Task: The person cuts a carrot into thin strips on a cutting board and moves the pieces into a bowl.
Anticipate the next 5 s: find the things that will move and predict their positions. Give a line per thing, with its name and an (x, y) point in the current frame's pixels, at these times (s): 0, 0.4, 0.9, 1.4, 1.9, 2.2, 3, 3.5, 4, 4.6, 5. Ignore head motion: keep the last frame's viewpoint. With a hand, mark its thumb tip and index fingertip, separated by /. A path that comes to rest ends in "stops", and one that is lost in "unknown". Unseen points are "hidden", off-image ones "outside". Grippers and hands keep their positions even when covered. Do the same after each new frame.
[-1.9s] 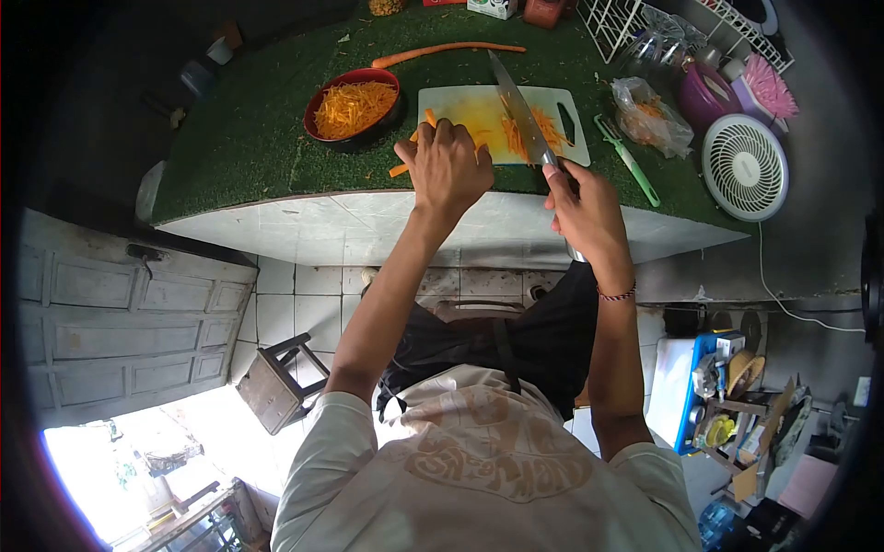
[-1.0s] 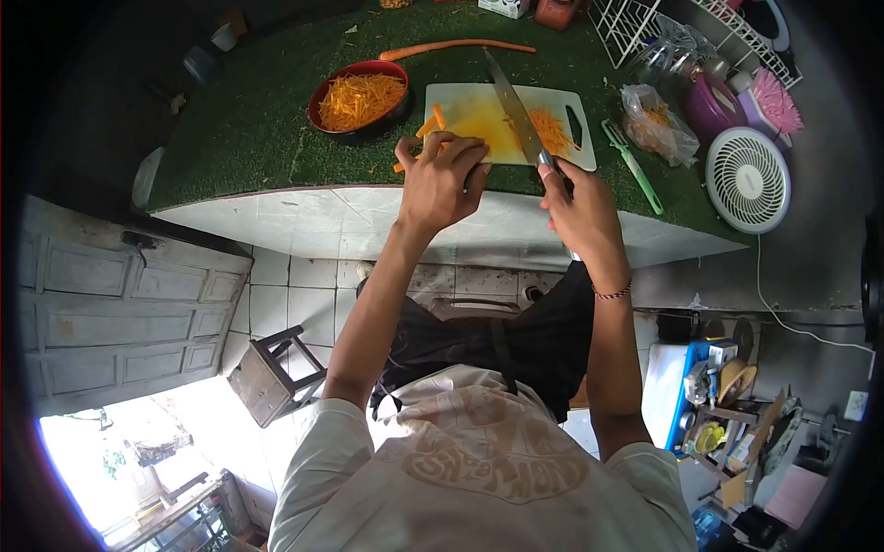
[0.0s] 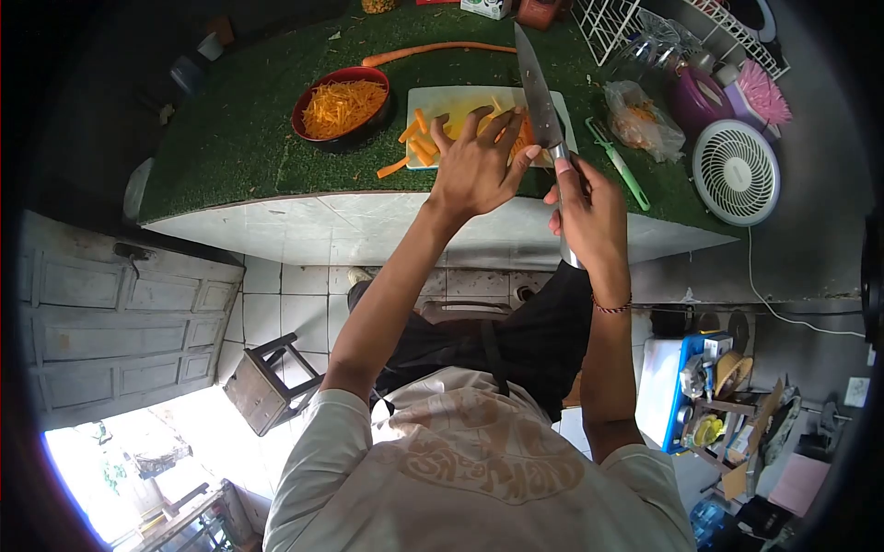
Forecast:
large steel kitchen knife: (547, 124) (523, 159) (489, 153) (486, 156) (488, 157) (487, 158) (494, 152) (489, 158) (484, 156) (488, 142) (482, 149)
left hand: (531, 149)/(516, 113) (456, 151)/(460, 138) (459, 165)/(460, 153) (464, 166)/(464, 154) (463, 170)/(464, 153) stops
right hand: (557, 157)/(547, 164) (537, 190)/(533, 206) (502, 189)/(508, 204) (502, 195)/(509, 206) (503, 193)/(509, 201) (502, 193)/(508, 202) (510, 178)/(512, 194) (504, 185)/(509, 197) (499, 188)/(507, 197) (506, 168)/(508, 185) (498, 182)/(508, 195)

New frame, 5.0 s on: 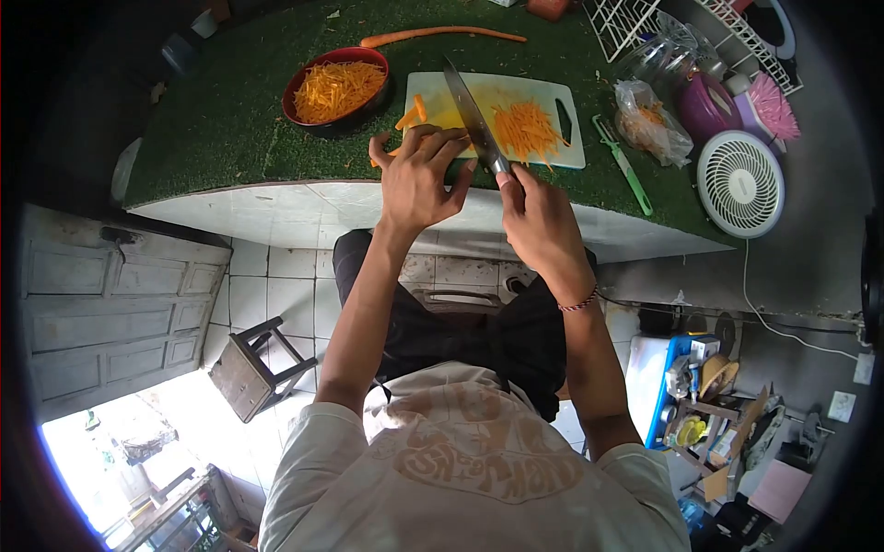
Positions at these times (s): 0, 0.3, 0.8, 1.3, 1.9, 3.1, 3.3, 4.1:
large steel kitchen knife: (485, 142) (475, 145) (485, 140) (482, 145) (485, 136) (475, 143) (481, 121) (546, 122)
carrot slice: (467, 146) (467, 147) (467, 147) (466, 149) (466, 149) (465, 151) (467, 149) (495, 154)
left hand: (467, 165)/(466, 146) (465, 166)/(465, 146) (463, 166)/(464, 147) (460, 163)/(464, 147) (461, 163)/(462, 148) (459, 167)/(461, 149) (459, 167)/(463, 149) (493, 154)/(486, 153)
right hand: (501, 178)/(509, 192) (477, 177)/(493, 182) (496, 170)/(505, 182) (488, 179)/(502, 190) (494, 163)/(502, 179) (480, 180)/(492, 188) (490, 139)/(494, 157) (558, 144)/(548, 161)

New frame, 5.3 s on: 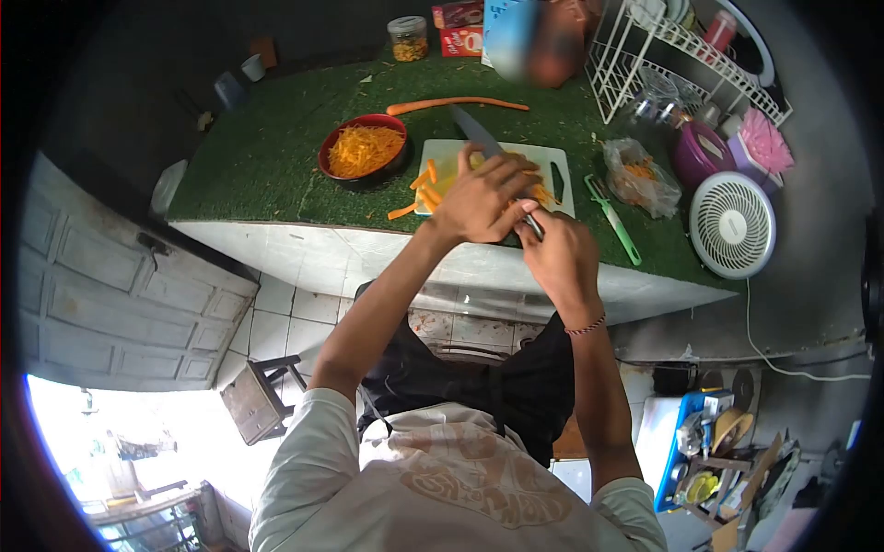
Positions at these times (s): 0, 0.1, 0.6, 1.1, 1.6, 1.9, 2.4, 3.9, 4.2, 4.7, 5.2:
large steel kitchen knife: (493, 150) (493, 154) (537, 180) (534, 192) (561, 203) (557, 204) (527, 225) (485, 211) (482, 211) (473, 210) (474, 193)
carrot slice: hidden hidden hidden hidden hidden hidden (436, 200) (458, 190) stops
pile of thin carrot strips: (539, 188) (536, 186) (514, 189) (507, 193) (519, 189) stops
left hand: (530, 202)/(533, 182) (526, 204)/(528, 186) (419, 192)/(420, 174) (496, 167)/(496, 145) (506, 165)/(509, 146) (499, 170)/(507, 153) (439, 178)/(436, 163) (460, 195)/(456, 187) stops
right hand: (518, 227)/(527, 211) (519, 230)/(529, 216) (545, 213)/(541, 203) (555, 224)/(535, 227) (575, 239)/(563, 236) (570, 244)/(560, 241) (541, 267)/(532, 262) (495, 246)/(499, 236) (495, 247)/(499, 236) (476, 252)/(490, 233) (483, 218)/(491, 228)

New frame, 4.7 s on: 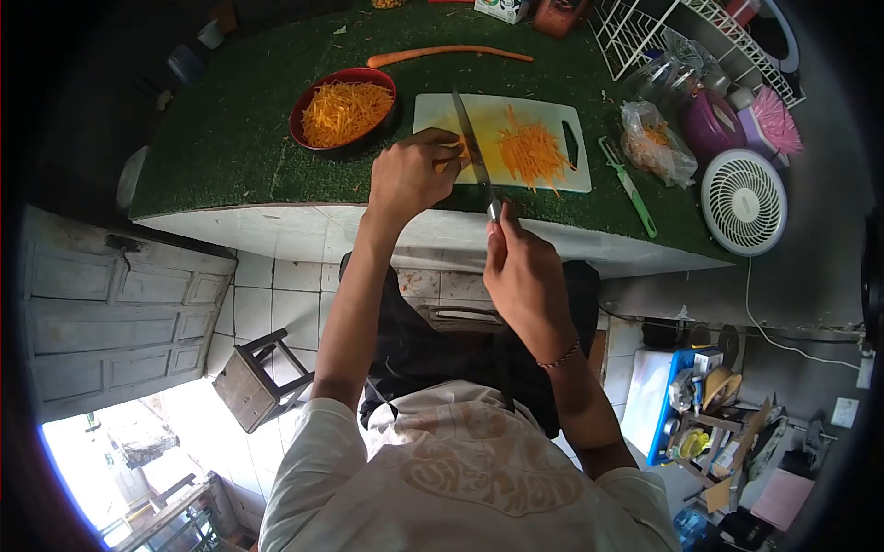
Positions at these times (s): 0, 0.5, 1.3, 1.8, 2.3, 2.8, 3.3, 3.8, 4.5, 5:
large steel kitchen knife: (483, 179) (484, 159) (476, 169) (484, 163) (483, 165) (481, 167) (487, 167) (483, 164) stops
right hand: (489, 229)/(503, 206) (496, 188)/(504, 199) (479, 206)/(492, 202) (497, 194)/(501, 200) (495, 199)/(501, 195) (490, 201)/(501, 195) (499, 204)/(506, 188) (496, 202)/(504, 186) stops

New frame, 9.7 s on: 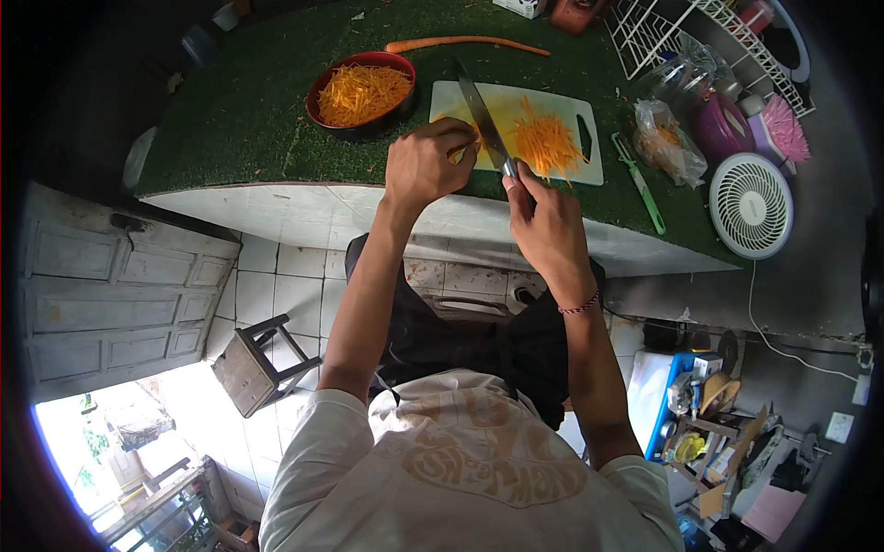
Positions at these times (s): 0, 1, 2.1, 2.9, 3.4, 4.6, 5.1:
large steel kitchen knife: (496, 146) (491, 147) (491, 152) (541, 166) (556, 175) (521, 166) (517, 167)
carrot slice: hidden hidden hidden hidden (440, 135) (483, 151) (484, 150)
left hand: (469, 146)/(470, 140) (471, 147)/(471, 142) (459, 135)/(463, 128) (544, 167)/(539, 136) (430, 124)/(426, 117) (479, 151)/(481, 142) (484, 153)/(480, 141)
right hand: (507, 180)/(515, 170) (499, 178)/(510, 173) (508, 184)/(509, 198) (540, 217)/(552, 184) (559, 215)/(568, 195) (535, 200)/(534, 204) (532, 204)/(535, 192)

